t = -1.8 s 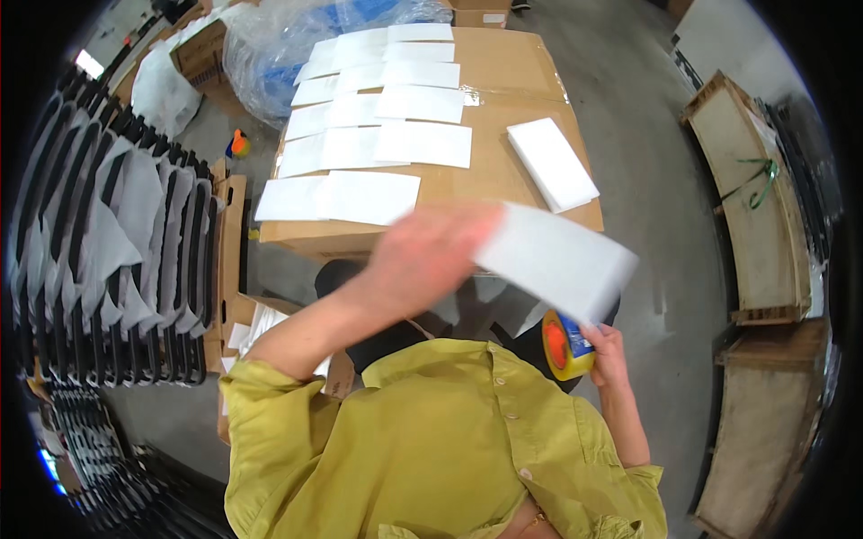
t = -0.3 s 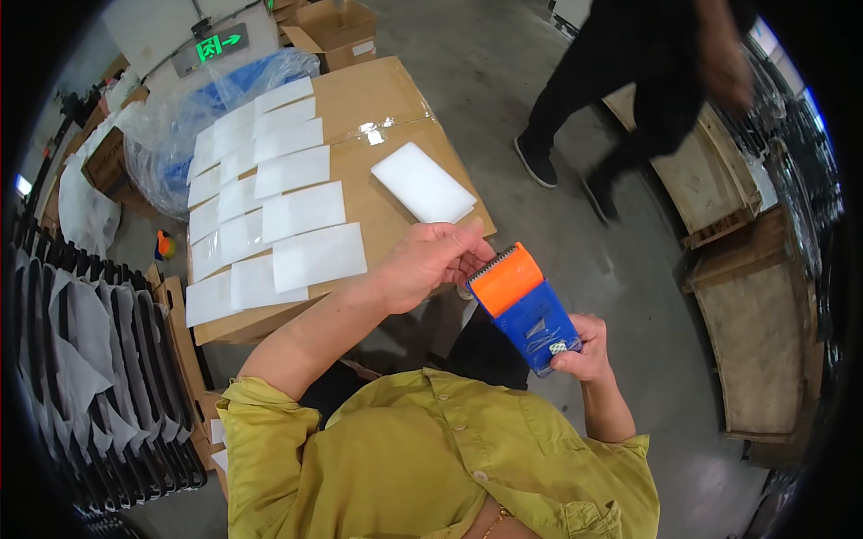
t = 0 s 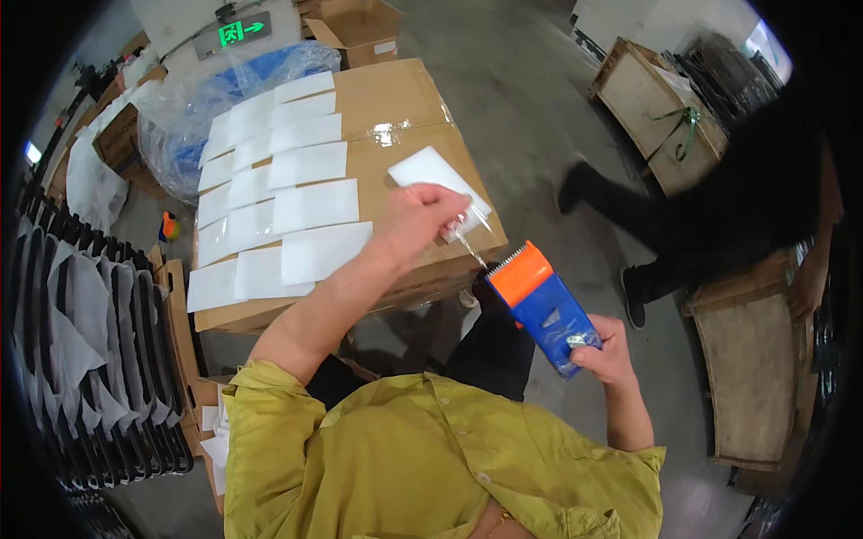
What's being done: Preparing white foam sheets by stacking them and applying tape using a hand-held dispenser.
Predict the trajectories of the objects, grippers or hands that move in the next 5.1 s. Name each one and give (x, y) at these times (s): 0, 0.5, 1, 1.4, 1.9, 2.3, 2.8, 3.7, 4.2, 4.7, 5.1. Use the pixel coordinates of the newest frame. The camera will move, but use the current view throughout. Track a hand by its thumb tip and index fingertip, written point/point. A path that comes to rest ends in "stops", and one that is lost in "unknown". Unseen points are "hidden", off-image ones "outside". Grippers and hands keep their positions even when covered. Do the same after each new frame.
blue and orange tape dispenser: (543, 307) (510, 259) (514, 302) (519, 333) (530, 345) (518, 344) (512, 352) (537, 343) (555, 316) (526, 287) (510, 341)
white foam sheet: (434, 178) (434, 178) (435, 230) (401, 201) (387, 69) (340, 70) (335, 79) stops
white foam sheet: hidden hidden (449, 196) (449, 196) (449, 196) (449, 196) (449, 196) (449, 196) (449, 196) (449, 196) (458, 226)
left hand: (468, 203)/(467, 212) (423, 160)/(408, 144) (457, 240)/(473, 257) (443, 228)/(449, 228) (353, 96)/(354, 68) (329, 86)/(323, 71) (386, 102)/(378, 84) (500, 276)/(512, 288) (453, 182)/(450, 191) (416, 194)/(402, 182) (461, 248)/(467, 251)
right hand: (569, 355)/(560, 335) (532, 269)/(520, 271) (545, 320)/(531, 315) (549, 363)/(536, 353) (552, 342)/(539, 351) (540, 351)/(533, 365) (536, 363)/(527, 374) (563, 398)/(555, 361) (583, 351)/(570, 335) (553, 305)/(539, 304) (534, 366)/(522, 356)

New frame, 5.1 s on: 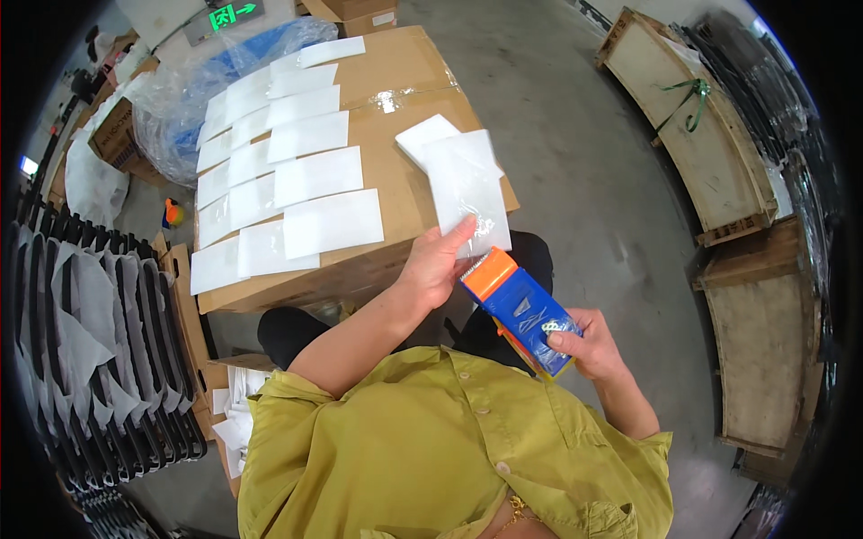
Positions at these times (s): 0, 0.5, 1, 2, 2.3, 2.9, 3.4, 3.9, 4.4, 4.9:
blue and orange tape dispenser: (523, 310) (531, 328) (532, 318) (548, 301) (553, 316) (542, 237) (534, 263) (532, 314) (531, 321) (537, 324)
white foam sheet: (467, 191) (567, 225) (350, 53) (335, 75) stops
white foam sheet: (429, 141) (429, 141) (429, 141) (429, 141) (429, 141) (429, 141) (456, 186) (429, 172) (492, 166) (365, 74)
left hand: (470, 213)/(477, 217) (507, 266)/(513, 266) (318, 75)/(321, 56) (508, 218)/(506, 209) (523, 248)/(525, 258) (455, 136)/(444, 129) (445, 219)/(467, 245) (454, 195)/(459, 197) (494, 228)/(498, 229) (340, 100)/(340, 72)
right hand: (549, 337)/(536, 327) (562, 330)/(540, 335) (558, 313)/(543, 320) (573, 340)/(558, 325) (576, 377)/(569, 345) (573, 266)/(556, 259) (569, 278)/(549, 274) (562, 350)/(546, 338) (557, 349)/(545, 338) (558, 320)/(547, 330)

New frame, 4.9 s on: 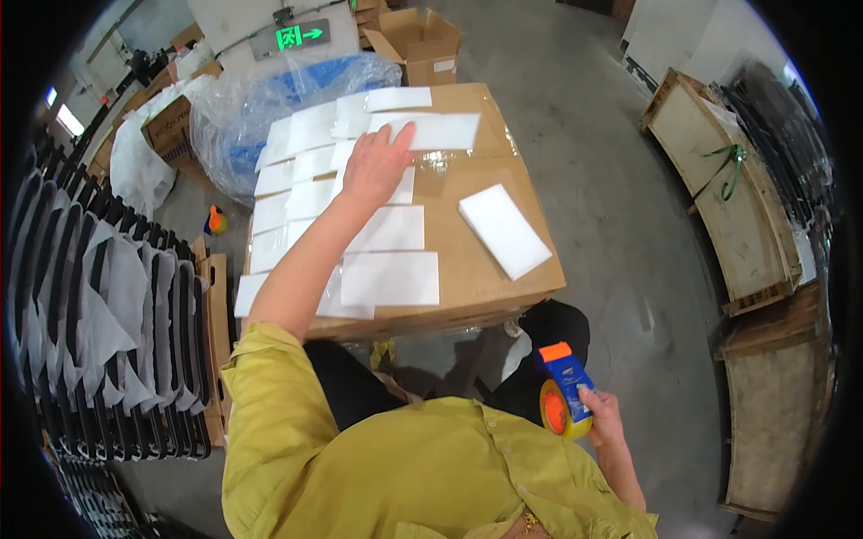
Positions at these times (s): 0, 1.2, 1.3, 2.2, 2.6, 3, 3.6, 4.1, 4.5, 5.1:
blue and orange tape dispenser: (565, 391) (557, 393) (557, 391) (418, 134) (421, 131) (437, 126) (527, 145) (537, 174) (537, 166) (440, 113)
white foam sheet: (434, 132) (405, 155) (405, 154) (378, 155) (381, 153) (381, 153) (392, 152) (393, 151) (402, 152) (412, 151)
left hand: (409, 156)/(412, 127) (370, 137)/(362, 130) (362, 136)/(359, 130) (350, 145)/(345, 140) (312, 137)/(310, 132) (433, 204)/(435, 198) (425, 170)/(413, 162) (436, 168)/(432, 158) (421, 170)/(412, 162) (364, 182)/(364, 175)
right hand: (585, 389)/(573, 397) (573, 403)/(559, 407) (572, 401)/(560, 403) (421, 117)/(419, 130) (423, 115)/(421, 129) (445, 110)/(438, 122) (551, 146)/(535, 150) (563, 184)/(549, 185) (560, 179)/(548, 181) (453, 114)/(446, 120)

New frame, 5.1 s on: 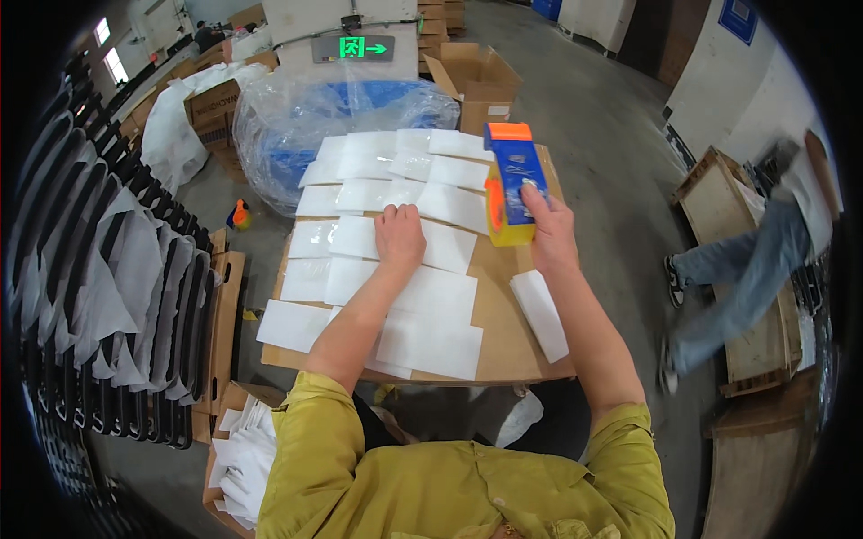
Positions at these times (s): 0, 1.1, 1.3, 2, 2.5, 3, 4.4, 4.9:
blue and orange tape dispenser: (512, 182) (572, 184) (642, 294) (613, 448) (597, 455) (590, 472) (599, 423) (578, 467)
white foam sheet: (542, 315) (542, 315) (542, 315) (542, 315) (542, 315) (542, 315) (557, 333) (537, 320)
left hand: (410, 226)/(412, 219) (472, 228)/(473, 211) (552, 292)/(551, 285) (555, 307)/(543, 276) (609, 393)/(609, 392) (593, 440)/(589, 439) (518, 346)/(512, 346) (557, 358)/(558, 354)
right hand: (527, 187)/(515, 189) (587, 200)/(572, 204) (666, 345)/(649, 317) (616, 488)/(612, 468) (596, 504)/(601, 477) (589, 524)/(597, 493) (622, 441)/(607, 433) (585, 505)/(580, 489)

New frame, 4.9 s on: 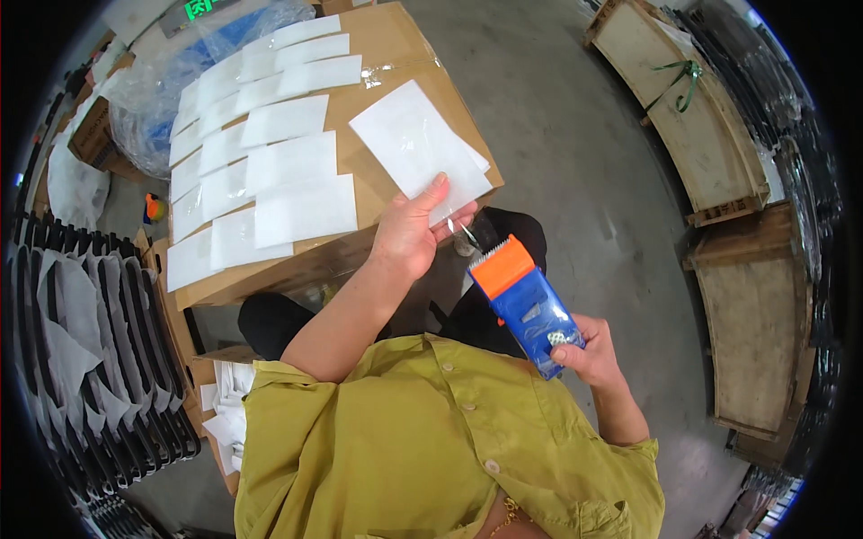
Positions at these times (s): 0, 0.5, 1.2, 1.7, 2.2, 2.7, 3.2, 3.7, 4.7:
blue and orange tape dispenser: (526, 305) (532, 304) (513, 301) (534, 313) (552, 278) (529, 222) (522, 297) (527, 330) (502, 316)
white foam sheet: (419, 151) (515, 197) (343, 104) (326, 104) stops
white foam sheet: (472, 155) (472, 155) (472, 155) (472, 155) (472, 155) (472, 155) (433, 195) (547, 221) (335, 154)
left hand: (446, 178)/(453, 177) (415, 194)/(438, 160) (330, 115)/(313, 103) (495, 247)/(500, 257) (442, 149)/(438, 152) (417, 113)/(388, 81) (456, 209)/(469, 211) (506, 278)/(513, 268) (321, 169)/(305, 144)
right hand: (551, 351)/(541, 333) (562, 299)/(548, 306) (536, 310)/(524, 314) (564, 365)/(554, 336) (590, 316)/(574, 300) (556, 228)/(537, 233) (553, 324)/(537, 314) (554, 328)/(541, 327) (527, 316)/(515, 323)

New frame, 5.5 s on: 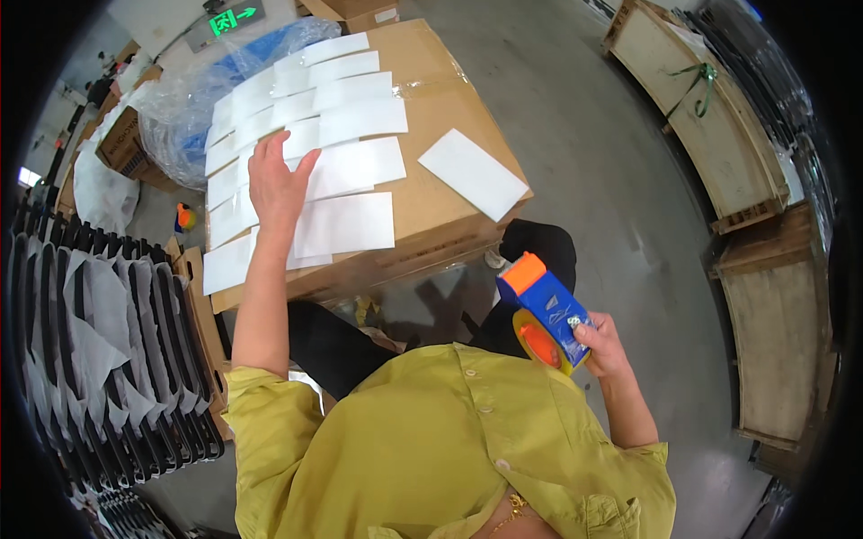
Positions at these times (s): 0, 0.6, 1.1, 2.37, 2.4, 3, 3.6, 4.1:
blue and orange tape dispenser: (546, 313) (513, 212) (449, 84) (452, 92) (452, 92) (440, 83) (508, 76) (567, 254)
white foam sheet: (356, 166) (356, 166) (356, 166) (386, 153) (386, 154) (378, 152) stops
left hand: (316, 154)/(287, 132) (298, 141)/(294, 136) (298, 136)/(296, 132) (287, 138)/(287, 136) (283, 140)/(284, 137) (350, 219)/(343, 207) (473, 189)/(468, 172) (532, 182)/(540, 191)
right hand: (578, 327)/(561, 327) (559, 235)/(537, 229) (440, 114)/(467, 107) (417, 174)/(410, 164) (417, 176)/(411, 167) (416, 121)/(432, 107) (530, 114)/(532, 105) (603, 318)/(598, 277)

